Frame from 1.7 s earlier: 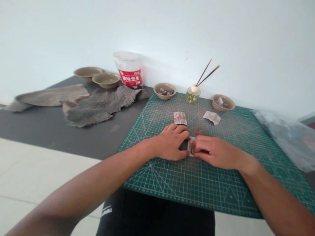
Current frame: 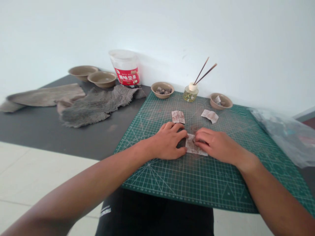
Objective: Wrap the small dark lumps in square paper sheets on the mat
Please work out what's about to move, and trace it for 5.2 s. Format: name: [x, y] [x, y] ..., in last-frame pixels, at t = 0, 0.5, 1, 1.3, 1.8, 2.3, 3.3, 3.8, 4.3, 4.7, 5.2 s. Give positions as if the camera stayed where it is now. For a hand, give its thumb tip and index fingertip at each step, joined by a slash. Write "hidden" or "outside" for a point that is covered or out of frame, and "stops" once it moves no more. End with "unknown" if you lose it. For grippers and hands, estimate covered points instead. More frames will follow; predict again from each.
small dark lump: [195, 140] [198, 140] [194, 140] [192, 142] [198, 140] [190, 143] [192, 146] [198, 137] [194, 144] [191, 142] [198, 136]

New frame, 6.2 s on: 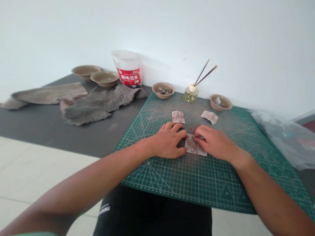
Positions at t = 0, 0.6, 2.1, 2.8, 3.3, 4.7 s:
small dark lump: [195, 136] [189, 144] [200, 142] [198, 148] [191, 140] [196, 137]

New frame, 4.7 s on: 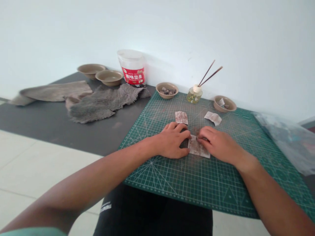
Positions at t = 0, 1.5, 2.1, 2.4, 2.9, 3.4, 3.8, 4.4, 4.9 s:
small dark lump: [199, 138] [202, 147] [202, 140] [199, 138] [197, 151] [201, 137] [205, 141] [197, 139] [212, 128]
left hand: [190, 152]/[191, 139] [190, 152]/[191, 140] [190, 152]/[191, 139] [190, 152]/[191, 140] [190, 152]/[190, 140] [190, 152]/[191, 139] [189, 152]/[190, 140] [189, 152]/[191, 140] [202, 134]/[200, 125]
right hand: [201, 143]/[202, 146] [201, 148]/[203, 151] [200, 146]/[202, 149] [200, 145]/[200, 148] [200, 150]/[203, 153] [201, 144]/[203, 147] [202, 146]/[205, 149] [198, 144]/[200, 146] [218, 129]/[213, 123]

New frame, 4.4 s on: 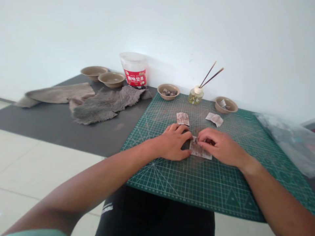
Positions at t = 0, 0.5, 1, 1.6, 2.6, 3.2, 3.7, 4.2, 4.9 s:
small dark lump: [199, 140] [214, 128] [218, 122] [215, 124] [214, 126] [214, 129] [215, 128] [214, 128] [242, 111]
left hand: [191, 153]/[192, 140] [204, 134]/[202, 125] [216, 128]/[214, 120] [212, 129]/[214, 121] [214, 133]/[220, 124] [215, 130]/[212, 132] [212, 126]/[219, 124] [215, 136]/[221, 126] [204, 122]/[206, 118]
right hand: [200, 145]/[201, 146] [219, 130]/[215, 123] [226, 123]/[225, 117] [222, 126]/[222, 120] [218, 128]/[215, 121] [216, 129]/[214, 126] [219, 128]/[214, 123] [219, 129]/[215, 123] [242, 113]/[242, 111]

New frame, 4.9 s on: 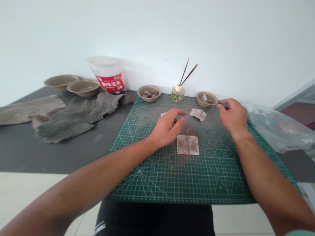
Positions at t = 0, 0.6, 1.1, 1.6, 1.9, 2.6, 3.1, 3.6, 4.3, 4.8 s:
small dark lump: [220, 103] hidden hidden [192, 123] [193, 126] [193, 127] [193, 128] [193, 127] [192, 126] [192, 124]
left hand: [183, 120]/[186, 115] [183, 119]/[184, 116] [184, 119]/[186, 114] [192, 129]/[193, 119] [194, 133]/[195, 123] [195, 135]/[195, 124] [194, 135]/[196, 124] [194, 135]/[196, 125] [193, 133]/[196, 123] [193, 130]/[195, 122]
right hand: [220, 105]/[219, 103] [223, 108]/[222, 108] [220, 103]/[221, 103] [195, 122]/[198, 126] [198, 124]/[198, 128] [198, 125]/[196, 127] [198, 126]/[195, 128] [197, 126]/[196, 128] [198, 126]/[195, 126] [185, 138]/[189, 125]

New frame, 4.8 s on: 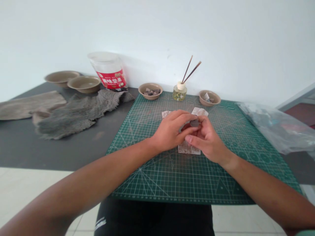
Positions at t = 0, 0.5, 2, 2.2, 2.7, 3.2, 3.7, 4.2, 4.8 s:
right hand: [187, 137]/[192, 124] [193, 130]/[191, 125] [202, 122]/[191, 128] [205, 117]/[193, 126] [198, 123]/[192, 120] [199, 123]/[193, 120] [200, 123]/[197, 120] stops

